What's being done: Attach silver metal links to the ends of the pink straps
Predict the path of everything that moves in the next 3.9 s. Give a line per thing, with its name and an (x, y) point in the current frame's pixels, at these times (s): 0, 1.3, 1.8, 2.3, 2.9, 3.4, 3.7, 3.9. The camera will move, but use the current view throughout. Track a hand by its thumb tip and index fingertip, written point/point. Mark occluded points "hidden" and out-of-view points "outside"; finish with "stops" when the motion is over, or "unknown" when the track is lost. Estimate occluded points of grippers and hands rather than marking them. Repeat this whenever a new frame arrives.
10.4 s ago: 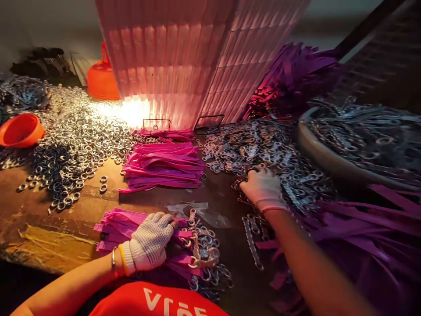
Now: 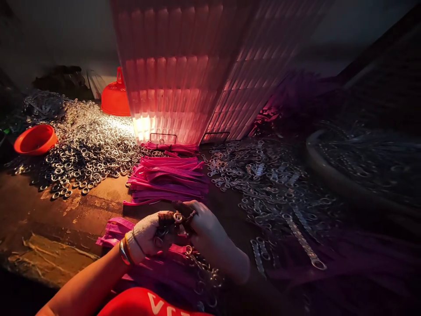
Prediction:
handful of silver metal links: (163, 230) (107, 179) (99, 188) (102, 186) (135, 168) (137, 184) (138, 193) (139, 202)
small bunch of silver metal links: (184, 221) (180, 262) (169, 275) (145, 159) (200, 176) (186, 171) (190, 171) hidden
pink strap: hidden hidden hidden hidden hidden hidden (172, 170) (162, 179)
left hand: (176, 216)/(175, 223) (103, 171)/(109, 170) (92, 178)/(99, 177) (101, 180)/(100, 179) (137, 162)/(136, 158) (104, 152)/(99, 143) unknown
right hand: (191, 224)/(174, 208) (173, 256)/(172, 262) (174, 277)/(172, 277) (140, 164)/(133, 165) (199, 176)/(193, 174) (183, 172)/(183, 172) (182, 167)/(179, 171) unknown

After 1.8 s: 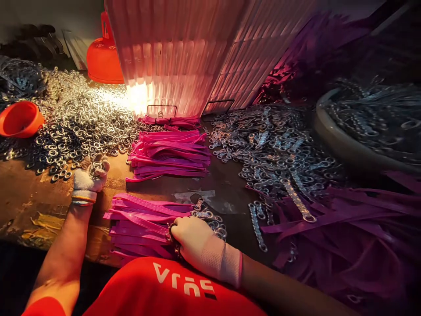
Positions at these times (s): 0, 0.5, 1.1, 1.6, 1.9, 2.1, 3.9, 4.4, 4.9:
handful of silver metal links: (97, 169) (101, 167) (133, 144) (137, 161) (139, 170) (140, 178) hidden hidden (160, 192)
small bunch of silver metal links: (174, 239) (144, 127) (201, 148) (187, 143) (191, 142) hidden hidden hidden (223, 178)
pink strap: hidden hidden hidden hidden (172, 144) (162, 154) hidden hidden hidden
left hand: (88, 159)/(95, 157) (99, 161)/(97, 159) (134, 138)/(133, 133) (96, 130)/(89, 118) unknown
right hand: (180, 239)/(177, 240) (139, 134)/(132, 136) (200, 148)/(194, 146) (183, 145)/(183, 146) (183, 139)/(179, 144) unknown

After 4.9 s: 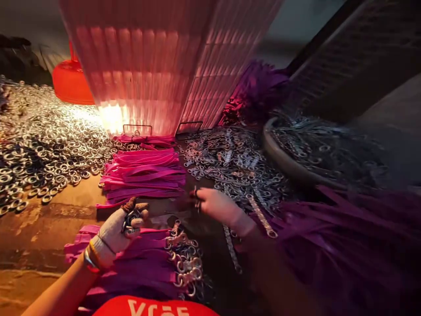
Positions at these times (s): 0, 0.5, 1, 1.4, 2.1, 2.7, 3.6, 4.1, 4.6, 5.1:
handful of silver metal links: (132, 221) (140, 236) (145, 247) (143, 243) (146, 248) (143, 243) hidden hidden (99, 267) hidden
small bunch of silver metal links: (196, 200) (188, 208) (178, 217) (170, 224) (175, 228) (165, 239) (178, 205) (174, 215) (169, 227) (161, 245)
pink strap: hidden hidden hidden hidden hidden hidden hidden hidden (134, 284) (150, 257)
left hand: (135, 205)/(143, 207) (148, 218)/(151, 215) (164, 222)/(163, 231) (151, 214)/(159, 220) (161, 222)/(154, 240) (159, 221)/(153, 231) (167, 207)/(170, 205) unknown
right hand: (193, 202)/(193, 202) (201, 176)/(200, 175) (173, 211)/(165, 201) (165, 221)/(159, 210) (171, 225)/(164, 212) (163, 237)/(164, 238) (181, 211)/(174, 211) unknown

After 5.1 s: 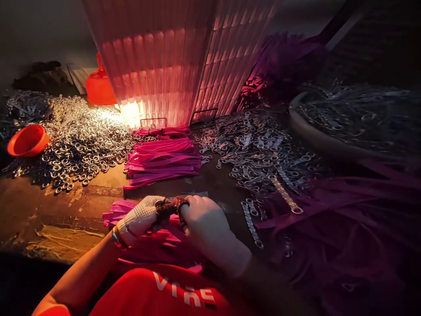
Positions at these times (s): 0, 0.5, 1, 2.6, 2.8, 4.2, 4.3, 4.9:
small bunch of silver metal links: (180, 211) (190, 215) (193, 217) (198, 229) (198, 225) (203, 188) (203, 194) (184, 199)
pink strap: hidden hidden hidden hidden hidden (194, 172) (190, 181) (150, 193)
left hand: (175, 206)/(167, 219) (183, 211)/(174, 222) (155, 215)/(155, 219) (192, 219)/(185, 234) (198, 219)/(190, 226) unknown
right hand: (187, 214)/(184, 214) (193, 216)/(190, 218) (204, 224)/(202, 227) (198, 223)/(186, 215) (204, 224)/(204, 227) (202, 193)/(198, 180) (202, 199)/(195, 186) (187, 207)/(186, 202)

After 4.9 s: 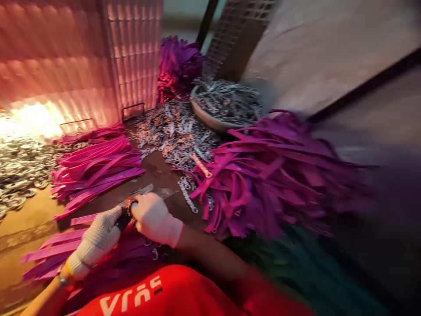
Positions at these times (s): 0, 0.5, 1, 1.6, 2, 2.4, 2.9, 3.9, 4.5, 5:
handful of silver metal links: hidden hidden (108, 215) (115, 233) (114, 246) (112, 242) (114, 238) hidden hidden hidden
small bunch of silver metal links: (130, 209) (133, 212) (136, 208) (141, 204) (138, 220) (142, 210) (133, 220) (150, 192) (145, 200) (153, 193)
pink strap: (89, 219) (98, 210) (131, 209) hidden hidden hidden hidden hidden hidden hidden
left hand: (130, 218)/(130, 220) (133, 219)/(136, 222) (111, 201)/(115, 197) (121, 208)/(128, 210) (123, 216)/(127, 229) (119, 218)/(126, 215) (123, 211)/(122, 228) (125, 184)/(127, 189) unknown
right hand: (134, 215)/(132, 210) (140, 221)/(138, 216) (165, 157)/(164, 157) (141, 205)/(125, 197) (129, 222)/(120, 205) (134, 210)/(131, 197) (130, 216)/(117, 208) (146, 192)/(148, 200) (147, 203)/(147, 207) (149, 190)/(148, 197)

